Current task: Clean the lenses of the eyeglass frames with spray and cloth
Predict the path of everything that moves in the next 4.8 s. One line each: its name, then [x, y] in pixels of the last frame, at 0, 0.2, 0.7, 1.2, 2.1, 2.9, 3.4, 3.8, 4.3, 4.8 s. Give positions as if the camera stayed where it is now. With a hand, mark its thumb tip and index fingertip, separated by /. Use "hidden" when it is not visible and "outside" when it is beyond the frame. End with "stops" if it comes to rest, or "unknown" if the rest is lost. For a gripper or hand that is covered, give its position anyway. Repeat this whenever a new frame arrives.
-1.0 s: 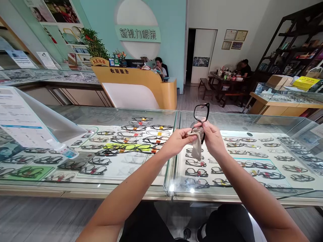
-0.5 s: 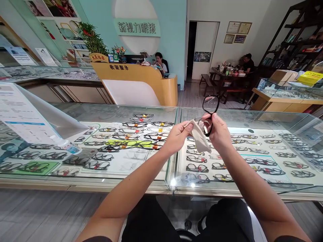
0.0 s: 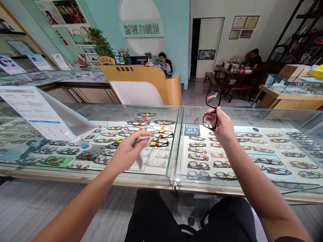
black square-rimmed eyeglasses: [212, 110] [210, 110] [205, 117] [215, 92] [195, 72] [195, 70] [194, 72] [195, 73] [193, 72] [186, 70]
beige cleaning cloth: [141, 149] [120, 151] [107, 153] stops
left hand: [148, 138]/[152, 136] [125, 146]/[131, 139] [126, 142]/[126, 134] [205, 106]/[200, 64] [184, 85]/[168, 61] [183, 84]/[168, 59] [187, 86]/[167, 59] [188, 88]/[167, 60] [184, 84]/[168, 58] [181, 81]/[163, 54]
right hand: [217, 106]/[208, 112] [215, 107]/[206, 113] [210, 109]/[202, 119] [215, 82]/[211, 111] [209, 86]/[219, 58] [210, 82]/[218, 56] [210, 84]/[219, 60] [210, 85]/[219, 59] [210, 85]/[218, 60] [206, 89]/[211, 62]

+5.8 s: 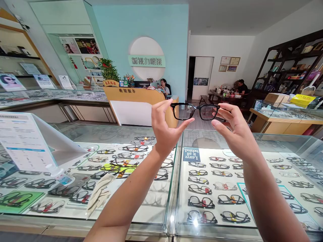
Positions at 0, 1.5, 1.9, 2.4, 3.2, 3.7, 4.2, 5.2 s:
black square-rimmed eyeglasses: [196, 112] [197, 111] [196, 111] [198, 114] [200, 116] [204, 125] [204, 126] [197, 117]
left hand: [195, 122]/[173, 101] [192, 120]/[178, 100] [191, 122]/[179, 100] [193, 122]/[182, 102] [195, 123]/[184, 103] [202, 133]/[195, 108] [202, 134]/[195, 109] [202, 122]/[198, 127]
right hand: [212, 122]/[217, 107] [223, 113]/[221, 112] [220, 115]/[220, 114] [221, 115]/[221, 115] [223, 118]/[219, 115] [206, 124]/[207, 130] [206, 126]/[205, 131] [200, 121]/[199, 122]

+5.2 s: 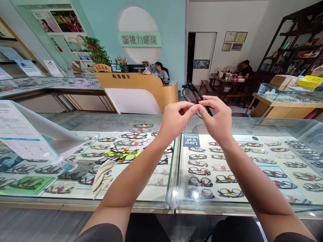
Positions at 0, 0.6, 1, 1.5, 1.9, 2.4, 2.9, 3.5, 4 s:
black square-rimmed eyeglasses: [196, 99] [177, 106] [175, 120] [174, 125] [173, 128] [169, 130] stops
black round eyeglasses with orange tag: [120, 156] [120, 156] [120, 156] [120, 156] [120, 156] [120, 156] [120, 156] [120, 164] [116, 159]
left hand: [200, 105]/[197, 112] [177, 108]/[176, 109] [170, 118]/[170, 119] [170, 123]/[170, 123] [170, 126]/[169, 125] [135, 136]/[134, 136] [118, 163]/[122, 161] [117, 158]/[119, 158] [116, 154]/[116, 154]
right hand: [199, 105]/[197, 107] [196, 148]/[194, 150] [198, 159]/[193, 159] [196, 155]/[197, 157] [198, 152]/[199, 155] [201, 150]/[204, 153] [206, 149]/[209, 151] stops

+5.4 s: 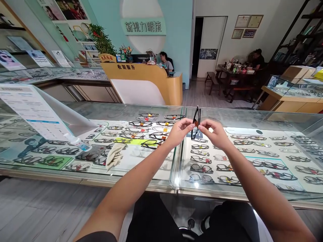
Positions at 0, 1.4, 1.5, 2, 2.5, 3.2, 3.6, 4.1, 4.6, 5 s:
black round eyeglasses with orange tag: [196, 123] [200, 119] [200, 119] [187, 113] [195, 126] [208, 119] [209, 117] [202, 122] [192, 130] [191, 132]
small spray bottle: [83, 146] [83, 146] [83, 146] [83, 146] [83, 146] [69, 145] [149, 111] [175, 126] [184, 130] [186, 130]
left hand: [196, 125]/[194, 125] [193, 125]/[192, 125] [192, 123]/[190, 124] [185, 117]/[183, 118] [190, 133]/[192, 129] [83, 143]/[74, 145] [153, 110]/[153, 113] [167, 110]/[176, 133] [184, 120]/[185, 129] [185, 121]/[186, 130]
right hand: [198, 127]/[200, 131] [206, 124]/[212, 112] [207, 124]/[215, 109] [202, 127]/[201, 125] [193, 136]/[195, 131] [202, 126]/[201, 119] [204, 124]/[202, 117] [198, 128]/[195, 129] [192, 134]/[187, 137] [191, 135]/[185, 138]

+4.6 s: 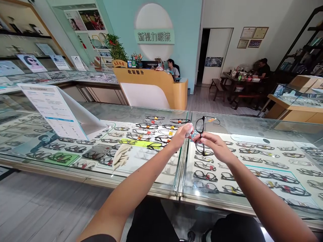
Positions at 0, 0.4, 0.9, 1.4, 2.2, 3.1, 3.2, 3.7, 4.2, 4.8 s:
beige cleaning cloth: [122, 156] [122, 156] [122, 156] [122, 156] [122, 156] [120, 154] [118, 157] [137, 145] [196, 132] [202, 140]
black round eyeglasses with orange tag: [200, 134] [200, 136] [209, 127] [212, 125] [210, 127] [210, 127] [209, 128] [211, 127] [215, 124] [212, 124]
small spray bottle: [191, 134] [193, 134] [195, 135] [161, 121] [89, 139] [94, 144] stops
left hand: [192, 124]/[192, 133] [193, 125]/[193, 134] [200, 132]/[193, 139] [166, 123]/[167, 124] [100, 142]/[93, 143] [124, 154]/[119, 151] [122, 154]/[118, 153] [138, 131]/[139, 134] [198, 119]/[195, 123] [198, 126]/[199, 131]
right hand: [200, 139]/[194, 141] [199, 139]/[193, 142] [209, 129]/[201, 128] [213, 126]/[205, 125] [213, 127]/[204, 127] [211, 129]/[204, 129] [211, 129]/[204, 129] [213, 128]/[204, 128] [216, 125]/[207, 126] [213, 125]/[206, 125]

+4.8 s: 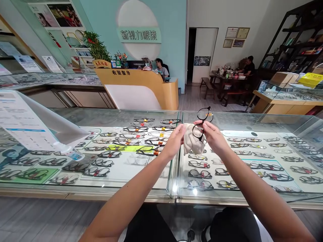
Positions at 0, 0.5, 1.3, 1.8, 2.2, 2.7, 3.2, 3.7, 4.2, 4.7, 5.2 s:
beige cleaning cloth: [192, 140] [192, 145] [195, 140] [203, 108] [199, 102] stops
black round eyeglasses with orange tag: [201, 123] [201, 124] [200, 120] [212, 82] [210, 83] [208, 85] [214, 84] stops
left hand: [187, 126]/[189, 131] [196, 135]/[190, 132] [195, 135]/[196, 131] [207, 93]/[207, 99] [208, 102]/[210, 88] [203, 86]/[206, 90] [207, 94]/[207, 97] [207, 94]/[208, 98] [210, 90]/[205, 97] [209, 94]/[206, 98] [207, 92]/[206, 99]
right hand: [202, 124]/[196, 124] [201, 125]/[194, 126] [199, 123]/[192, 121] [209, 83]/[199, 84] [209, 84]/[201, 87] [204, 88]/[195, 89] [209, 84]/[200, 84] [209, 84]/[200, 84] [207, 85]/[198, 87] [208, 85]/[198, 85] [208, 85]/[199, 84]

